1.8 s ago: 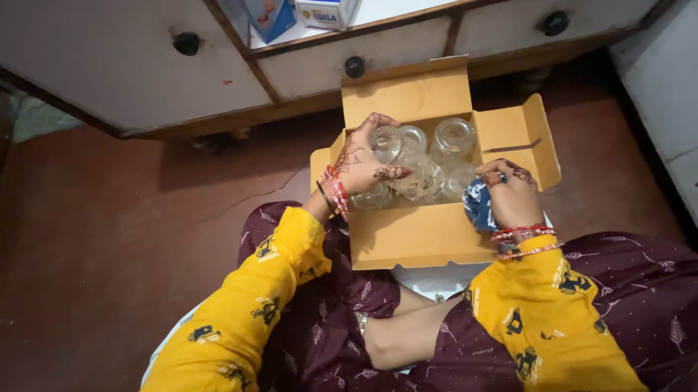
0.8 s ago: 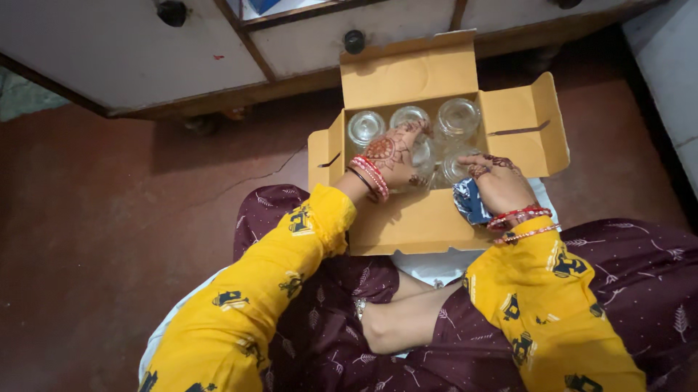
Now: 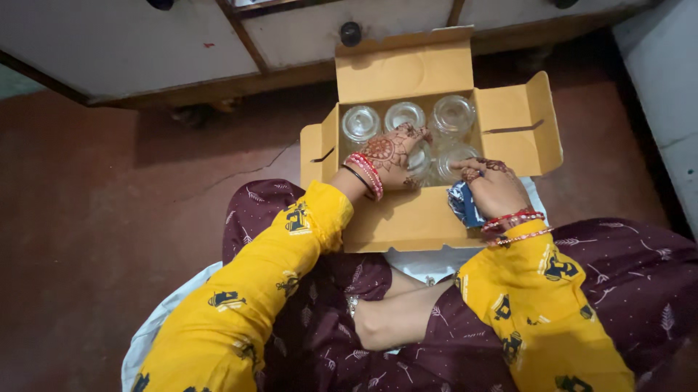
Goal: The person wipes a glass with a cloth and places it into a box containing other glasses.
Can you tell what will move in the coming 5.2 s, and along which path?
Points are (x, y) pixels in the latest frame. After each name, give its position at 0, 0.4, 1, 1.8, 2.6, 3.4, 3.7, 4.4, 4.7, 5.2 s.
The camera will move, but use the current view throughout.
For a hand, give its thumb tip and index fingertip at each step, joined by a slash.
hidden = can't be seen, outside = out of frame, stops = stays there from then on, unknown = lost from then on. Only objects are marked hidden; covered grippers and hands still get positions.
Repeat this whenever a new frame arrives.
clear patterned drinking glass: (417, 160) (422, 169) (419, 174) stops
clear patterned drinking glass: (361, 174) (361, 174) (361, 174) (361, 174) (374, 175) (385, 169) (369, 168) (307, 207) (287, 204) (295, 208)
blue and white patterned cloth: (464, 204) (467, 207) (461, 204) (467, 180) (458, 176) (448, 175) (449, 171) (370, 226) (360, 219) (366, 224)
left hand: (418, 183)/(428, 140) (423, 190)/(429, 148) (426, 194)/(434, 152) (377, 190)/(371, 163) (386, 183)/(378, 148) (399, 178)/(389, 134) (364, 161)/(341, 123) (306, 180)/(306, 165) (296, 181)/(304, 166) (315, 184)/(310, 171)
right hand: (467, 170)/(455, 168) (471, 173)/(459, 170) (464, 172)/(454, 165) (476, 153)/(476, 145) (472, 152)/(479, 134) (454, 150)/(462, 137) (468, 148)/(478, 135) (365, 246)/(374, 210) (370, 242)/(364, 216) (372, 246)/(365, 223)

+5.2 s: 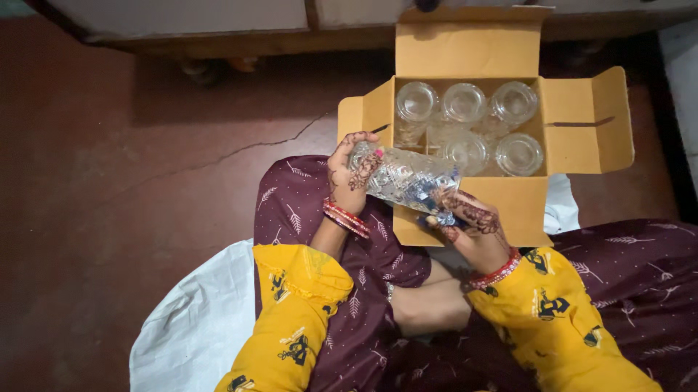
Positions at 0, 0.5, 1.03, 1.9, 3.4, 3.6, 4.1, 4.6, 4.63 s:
clear patterned drinking glass: (406, 177) (405, 175) (407, 169) (407, 169) (401, 172) (400, 178) (397, 177) (391, 178) (390, 179)
blue and white patterned cloth: (437, 200) (437, 201) (438, 196) (456, 178) (404, 186) (394, 185) (399, 189) (389, 189) (389, 189)
left hand: (377, 153)/(372, 138) (356, 145)/(367, 133) (367, 153)/(363, 134) (353, 145)/(361, 132) (357, 140)/(358, 123) (356, 141)/(365, 129) (356, 140)/(360, 124) (352, 139)/(367, 130) (352, 140)/(366, 129)
right hand: (440, 224)/(438, 199) (436, 209)/(438, 190) (441, 203)/(447, 189) (508, 185)/(483, 156) (395, 215)/(396, 207) (388, 218)/(387, 198) (423, 189)/(399, 178) (379, 226)/(387, 197) (382, 222)/(389, 197)

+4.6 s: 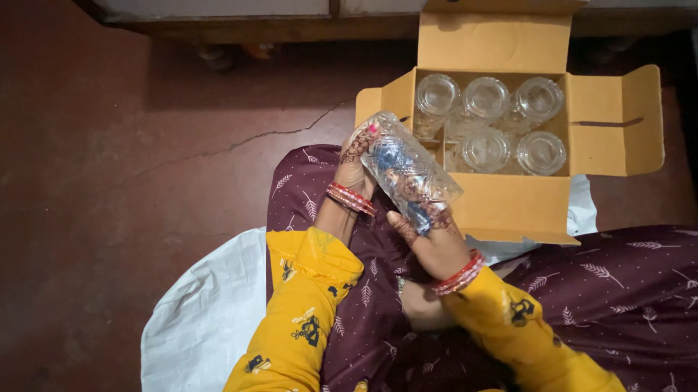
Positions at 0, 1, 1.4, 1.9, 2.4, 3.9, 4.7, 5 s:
clear patterned drinking glass: (408, 170) (410, 170) (413, 166) (403, 166) (403, 155) (381, 161) (382, 175) (375, 167)
blue and white patterned cloth: (407, 180) (421, 190) (416, 176) (416, 186) (542, 177) (402, 194) (396, 157) (392, 180)
left hand: (373, 128)/(386, 119) (386, 141)/(401, 114) (385, 140)/(396, 119) (388, 145)/(383, 119) (377, 135)/(380, 118) (346, 127)/(380, 119) (346, 132)/(392, 125) (342, 131)/(385, 123)
right hand: (398, 212)/(405, 188) (459, 175)/(420, 163) (395, 211)/(401, 183) (450, 178)/(425, 169) (526, 180)/(547, 170) (400, 203)/(406, 156) (405, 129)/(397, 108) (396, 188)/(405, 147)

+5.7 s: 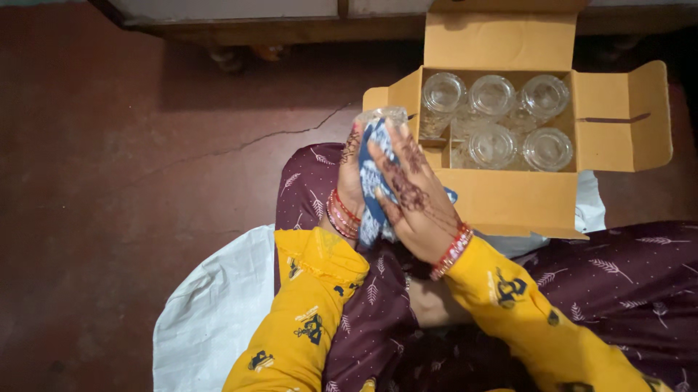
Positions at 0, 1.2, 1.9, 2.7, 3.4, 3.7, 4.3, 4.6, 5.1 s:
clear patterned drinking glass: (385, 163) (384, 158) (373, 160) (390, 173) (389, 151) (391, 160) (397, 181) (390, 175) (389, 172)
blue and white patterned cloth: (376, 180) (370, 163) (392, 167) (399, 135) (406, 165) (382, 151) (420, 107) (415, 138) (405, 179)
left hand: (355, 123)/(394, 120) (358, 124)/(390, 117) (342, 125)/(382, 116) (365, 133)/(401, 132) (356, 123)/(388, 114) (367, 136)/(400, 130) (379, 141)/(413, 146) (370, 139)/(400, 133) (362, 141)/(401, 133)
right hand: (378, 192)/(369, 140) (371, 176)/(371, 121) (405, 171)/(411, 143) (412, 115)/(430, 76) (404, 187)/(426, 153) (372, 174)/(396, 112) (432, 82)/(430, 94) (422, 143)/(400, 162) (409, 199)/(409, 182)

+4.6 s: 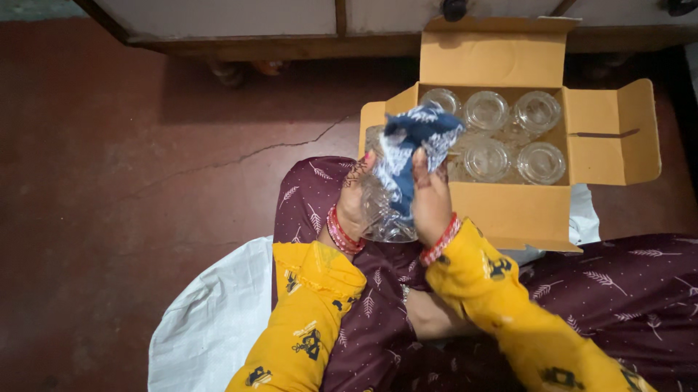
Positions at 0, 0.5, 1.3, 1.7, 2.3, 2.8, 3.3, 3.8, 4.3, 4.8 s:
clear patterned drinking glass: (389, 187) (388, 184) (413, 193) (408, 205) (409, 210) (420, 216) (409, 236) (413, 226) (395, 193) (389, 166)
blue and white patterned cloth: (414, 150) (404, 191) (465, 164) (446, 159) (456, 147) (485, 126) (394, 187) (442, 155) (439, 167) (398, 190)
left hand: (370, 152)/(400, 145) (362, 154)/(401, 146) (389, 159)/(416, 158) (411, 200)/(426, 159) (411, 205)/(431, 170) (410, 214)/(431, 182) (411, 217)/(431, 186) (413, 217)/(434, 187) (396, 188)/(408, 151) (382, 167)/(393, 139)
right hand: (421, 155)/(400, 173) (409, 210)/(408, 194) (456, 175)/(450, 166) (430, 160)/(434, 143) (452, 141)/(458, 135) (486, 135)/(465, 136) (397, 166)/(394, 179) (459, 148)/(432, 149) (423, 191)/(421, 184) (412, 204)/(427, 176)

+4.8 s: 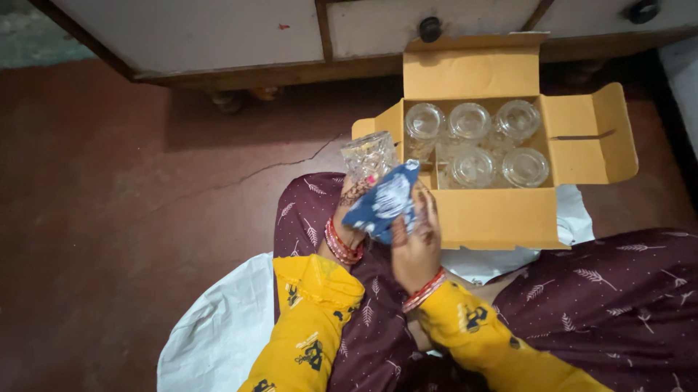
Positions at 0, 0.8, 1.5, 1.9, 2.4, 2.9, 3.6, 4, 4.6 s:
clear patterned drinking glass: (376, 180) (411, 161) (433, 149) (445, 152) (437, 163) (431, 172) (441, 177) (434, 163) (434, 163)
blue and white patterned cloth: (385, 203) (535, 178) (514, 179) (493, 172) (493, 178) (487, 180) (609, 134) (605, 132) (593, 133)
left hand: (369, 182)/(379, 154) (422, 174)/(397, 133) (463, 176)/(429, 123) (468, 179)/(448, 119) (447, 183)/(436, 141) (438, 192)/(434, 151) (470, 170)/(471, 137) (533, 169)/(556, 148) (528, 170)/(546, 148)
right hand: (399, 215)/(412, 187) (546, 162)/(533, 163) (530, 157)/(512, 162) (509, 159)/(494, 160) (510, 159)/(490, 164) (509, 160)/(489, 163) (629, 123)/(612, 126) (627, 111)/(622, 115) (611, 111)/(618, 108)

